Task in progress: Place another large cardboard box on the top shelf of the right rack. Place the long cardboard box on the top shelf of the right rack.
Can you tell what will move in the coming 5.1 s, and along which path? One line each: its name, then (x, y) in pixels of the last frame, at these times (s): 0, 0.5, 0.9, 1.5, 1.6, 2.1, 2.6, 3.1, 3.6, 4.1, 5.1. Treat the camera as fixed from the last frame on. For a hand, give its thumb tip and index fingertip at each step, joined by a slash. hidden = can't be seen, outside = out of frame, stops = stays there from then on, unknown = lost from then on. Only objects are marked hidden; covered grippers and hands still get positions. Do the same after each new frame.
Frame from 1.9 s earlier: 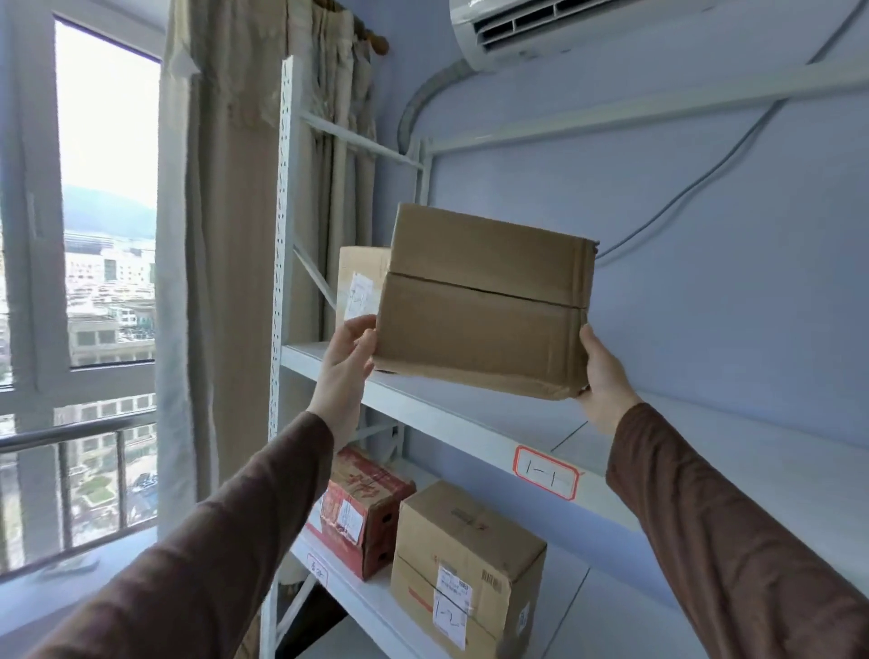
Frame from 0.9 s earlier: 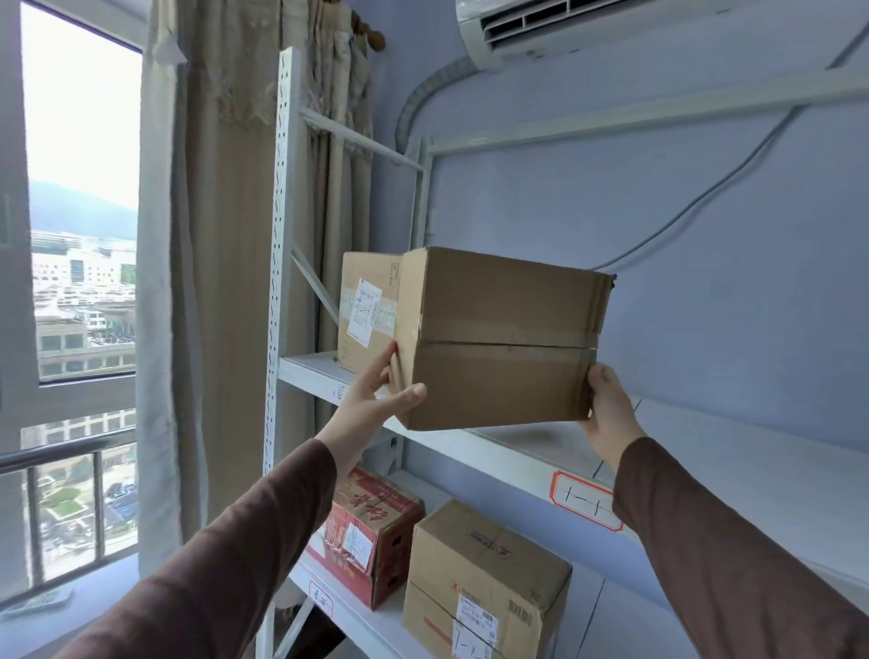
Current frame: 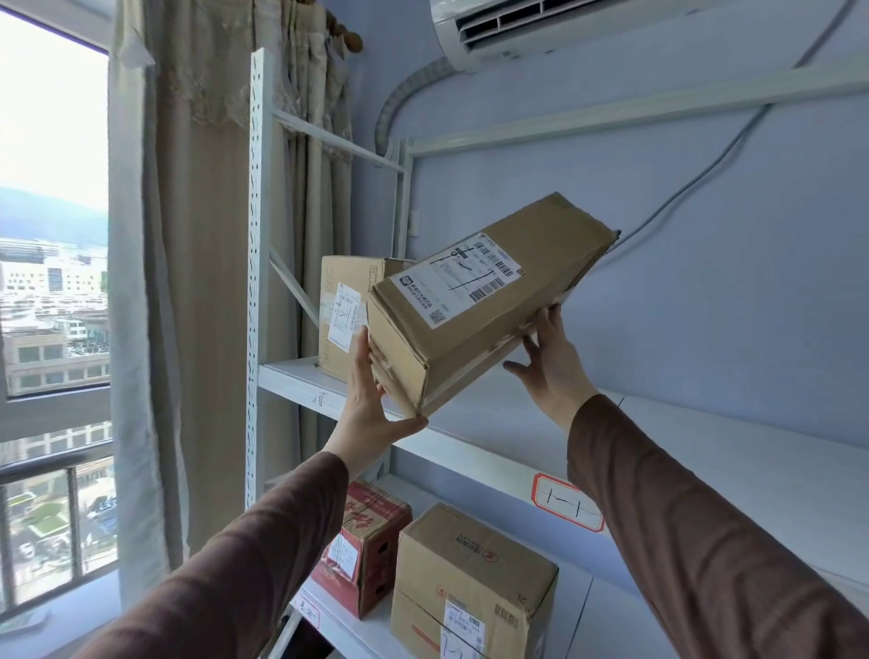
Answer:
tall brown cardboard box: (486, 302) (499, 289) (483, 298) (460, 339) (458, 344) (468, 356) (486, 342) (495, 339) (496, 341) hidden hidden
left hand: (431, 421)/(371, 324) (414, 354)/(432, 346) (412, 360)/(432, 351) (432, 386)/(441, 376) (436, 392)/(444, 380) (446, 404)/(451, 379) (467, 395)/(463, 375) (474, 394)/(467, 373) (478, 397)/(458, 366) (495, 452)/(471, 392) outside
right hand: (538, 306)/(552, 298) (549, 286)/(539, 276) (543, 290)/(546, 276) (511, 330)/(532, 296) (494, 352)/(516, 313) (469, 419)/(523, 356) (487, 409)/(531, 356) (496, 406)/(536, 369) (490, 410)/(534, 374) (535, 460)/(559, 400) outside

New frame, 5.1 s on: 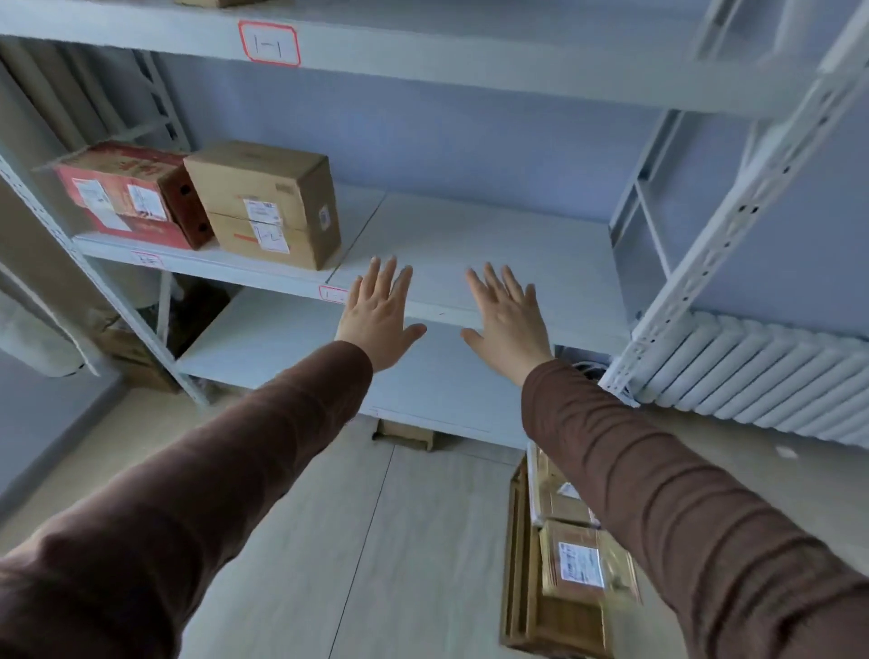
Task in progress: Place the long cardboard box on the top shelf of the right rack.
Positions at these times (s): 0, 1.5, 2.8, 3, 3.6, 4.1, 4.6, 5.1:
long narrow cardboard box: hidden (600, 457) (491, 330) (423, 307) (324, 185) outside outside outside
left hand: (423, 319)/(403, 262) (575, 488)/(543, 454) (429, 369)/(391, 359) (343, 381)/(287, 373) (284, 335)/(212, 289) (328, 81)/outside (300, 10)/outside outside
right hand: (464, 326)/(474, 267) (627, 505)/(646, 462) (576, 272)/(570, 282) (524, 222)/(538, 219) (395, 41)/outside outside outside outside

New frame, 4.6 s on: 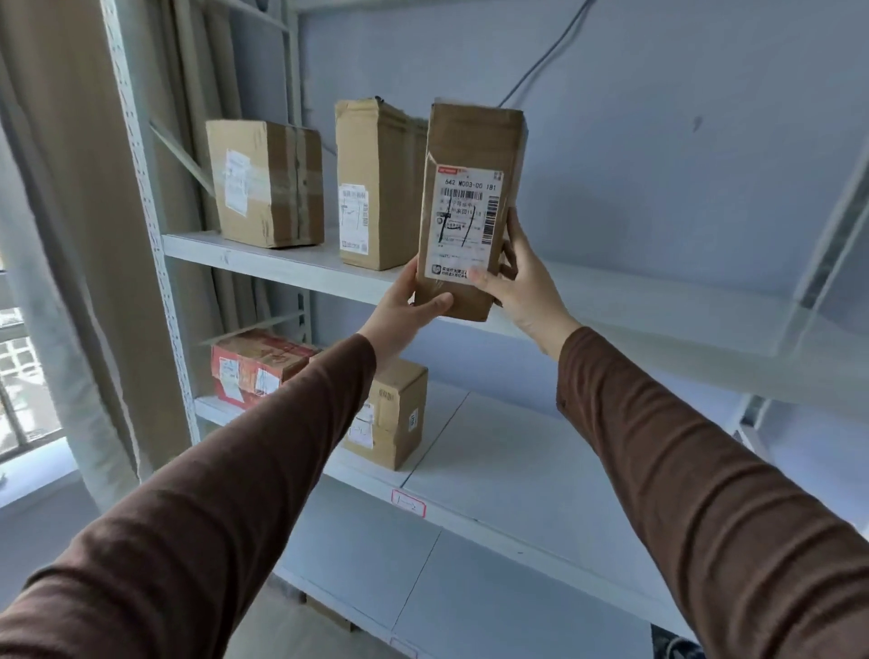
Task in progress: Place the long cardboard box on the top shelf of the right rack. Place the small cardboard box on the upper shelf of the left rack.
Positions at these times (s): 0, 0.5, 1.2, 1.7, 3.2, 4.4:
long narrow cardboard box: (470, 211) (480, 216) (487, 215) (482, 214) (482, 275) (482, 275)
left hand: (450, 303)/(439, 264) (451, 278)/(449, 254) (461, 268)/(459, 251) (457, 268)/(452, 239) (535, 499)/(528, 434) outside
right hand: (463, 269)/(507, 208) (472, 263)/(490, 236) (478, 269)/(494, 246) (478, 272)/(496, 248) (567, 509)/(593, 454) outside

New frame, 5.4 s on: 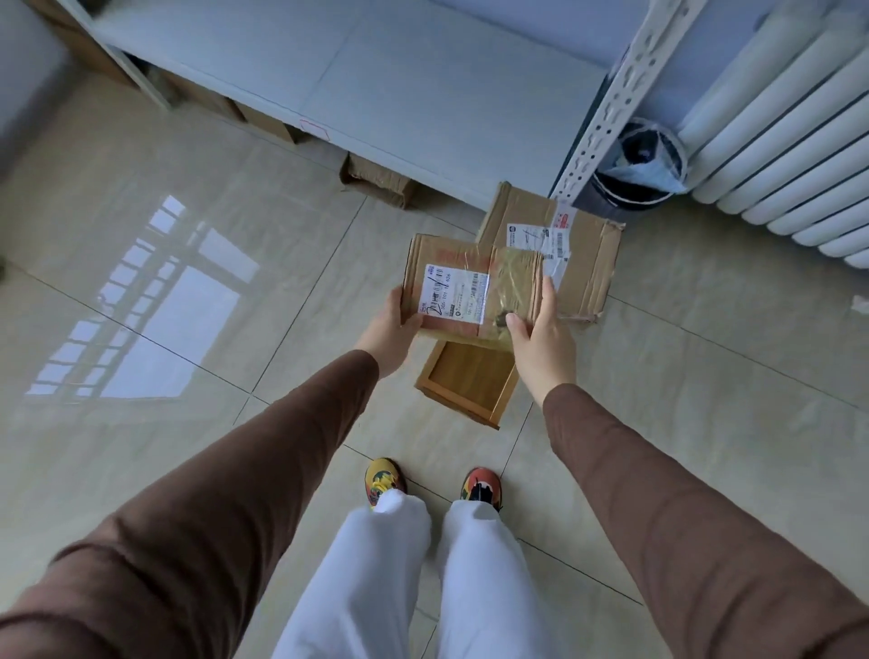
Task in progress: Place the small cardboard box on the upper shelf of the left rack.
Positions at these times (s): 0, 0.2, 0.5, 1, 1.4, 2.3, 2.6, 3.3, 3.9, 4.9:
small taped cardboard box: (472, 291) (412, 135) outside hidden hidden outside hidden hidden hidden hidden
left hand: (418, 313)/(406, 288) (329, 201)/(321, 158) outside unknown
right hand: (513, 313)/(549, 274) (483, 157)/(521, 113) outside unknown

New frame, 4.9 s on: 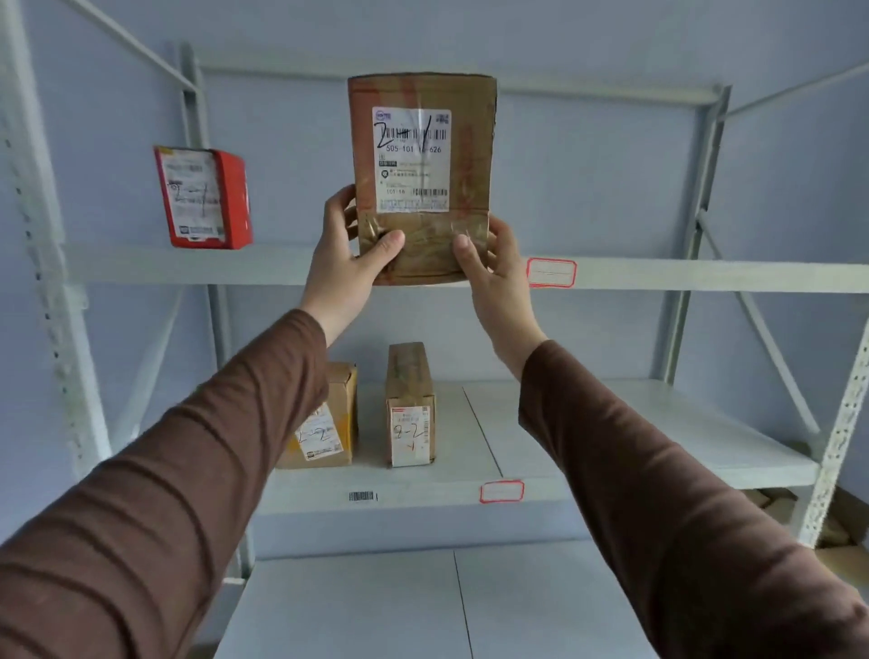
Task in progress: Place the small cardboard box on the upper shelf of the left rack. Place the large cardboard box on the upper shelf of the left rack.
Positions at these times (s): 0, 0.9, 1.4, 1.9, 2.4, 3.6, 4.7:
small taped cardboard box: (422, 178) (333, 180) (343, 186) (336, 186) (327, 184) stops
left hand: (401, 233)/(366, 192) (317, 221)/(300, 186) (326, 225)/(308, 191) (319, 219)/(272, 161) (410, 283)/(399, 231) unknown
right hand: (459, 238)/(469, 223) (359, 220)/(378, 217) (365, 225)/(385, 228) (369, 226)/(400, 203) (434, 288)/(461, 246) unknown

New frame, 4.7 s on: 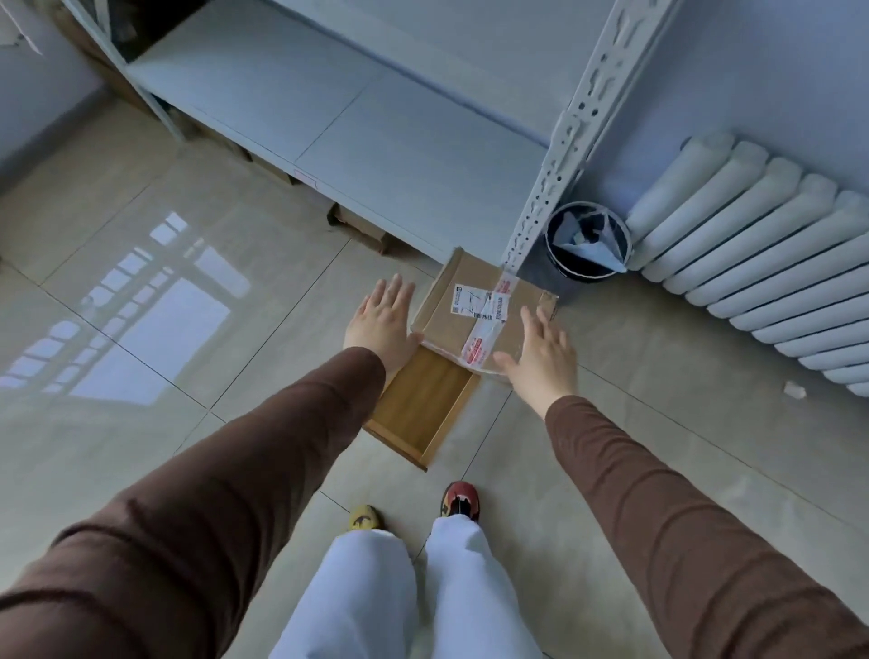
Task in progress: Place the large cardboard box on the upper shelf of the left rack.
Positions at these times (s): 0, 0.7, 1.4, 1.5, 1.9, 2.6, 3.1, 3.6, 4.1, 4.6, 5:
large flat cardboard box with red-and-white tape: (482, 311) (486, 315) (258, 173) (95, 100) hidden hidden hidden hidden hidden hidden hidden
left hand: (421, 329)/(408, 275) (435, 317)/(419, 307) (144, 225)/(131, 212) outside unknown
right hand: (497, 352)/(529, 305) (509, 348)/(546, 334) (330, 233)/(392, 176) (217, 180)/(290, 100) unknown

